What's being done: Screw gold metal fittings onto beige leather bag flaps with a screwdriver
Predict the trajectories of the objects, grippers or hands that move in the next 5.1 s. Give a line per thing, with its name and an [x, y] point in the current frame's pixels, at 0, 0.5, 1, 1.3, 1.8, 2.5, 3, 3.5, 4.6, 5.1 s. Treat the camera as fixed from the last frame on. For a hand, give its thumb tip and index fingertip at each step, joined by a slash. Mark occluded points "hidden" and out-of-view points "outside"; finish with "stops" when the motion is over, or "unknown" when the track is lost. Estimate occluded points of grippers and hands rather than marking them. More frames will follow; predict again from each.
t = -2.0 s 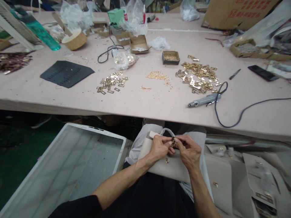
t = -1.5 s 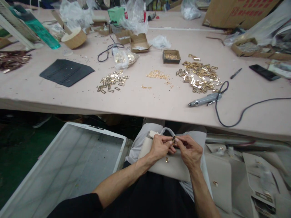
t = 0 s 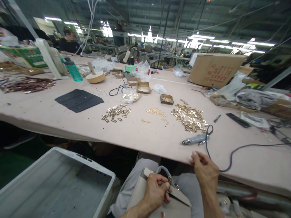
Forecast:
grey corded electric screwdriver: [196, 140] [197, 139] [190, 139] [190, 139] [182, 137] [180, 126] [176, 125] [169, 123] stops
beige leather bag with gold clasp: [161, 205] [159, 206] [153, 209] [153, 209] [153, 203] [148, 193] [146, 190] [143, 185] stops
left hand: [173, 182]/[171, 185] [169, 187]/[168, 187] [164, 189]/[165, 189] [164, 190]/[164, 190] [164, 188]/[165, 186] [164, 181]/[163, 180] [165, 178]/[162, 177] [164, 176]/[160, 174] [165, 175]/[164, 177] [164, 177]/[161, 173]
right hand: [193, 153]/[195, 152] [191, 137]/[198, 143] [188, 139]/[194, 142] [185, 138]/[193, 141] [179, 130]/[179, 132] [180, 122]/[179, 121] [176, 119]/[177, 121] [169, 117]/[168, 119] stops

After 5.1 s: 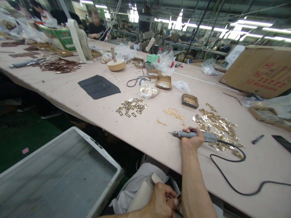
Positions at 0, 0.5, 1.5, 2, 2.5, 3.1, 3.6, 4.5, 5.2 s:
grey corded electric screwdriver: [195, 136] [195, 136] outside outside outside outside [257, 216] [193, 140] [192, 139]
beige leather bag with gold clasp: [152, 204] [158, 214] outside outside outside outside outside [151, 211] [149, 209]
right hand: [197, 129]/[195, 130] [198, 129]/[195, 130] [253, 217]/[246, 213] outside outside outside [248, 200]/[251, 200] [190, 132]/[194, 134] [189, 132]/[193, 134]

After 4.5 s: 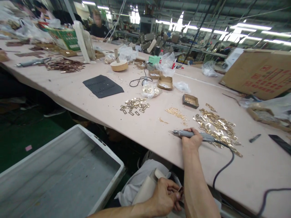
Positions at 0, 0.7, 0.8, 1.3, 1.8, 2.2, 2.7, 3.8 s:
grey corded electric screwdriver: [194, 136] [193, 135] [194, 136] [194, 136] [194, 136] [194, 137] [194, 136] outside
beige leather bag with gold clasp: [156, 199] [154, 197] [154, 197] [154, 198] [154, 199] [153, 199] [154, 198] outside
left hand: [185, 197]/[182, 194] [180, 195]/[180, 192] [180, 196]/[179, 191] [182, 196]/[179, 191] [181, 197]/[179, 192] [181, 196]/[179, 192] [180, 196]/[178, 191] [188, 198]/[188, 194]
right hand: [191, 129]/[195, 130] [190, 129]/[194, 130] [191, 129]/[194, 131] [191, 130]/[195, 132] [191, 129]/[195, 132] [191, 130]/[195, 132] [191, 130]/[195, 132] outside

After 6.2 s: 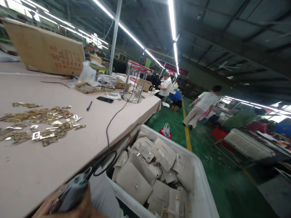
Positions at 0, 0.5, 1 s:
grey corded electric screwdriver: hidden [79, 162] [30, 164]

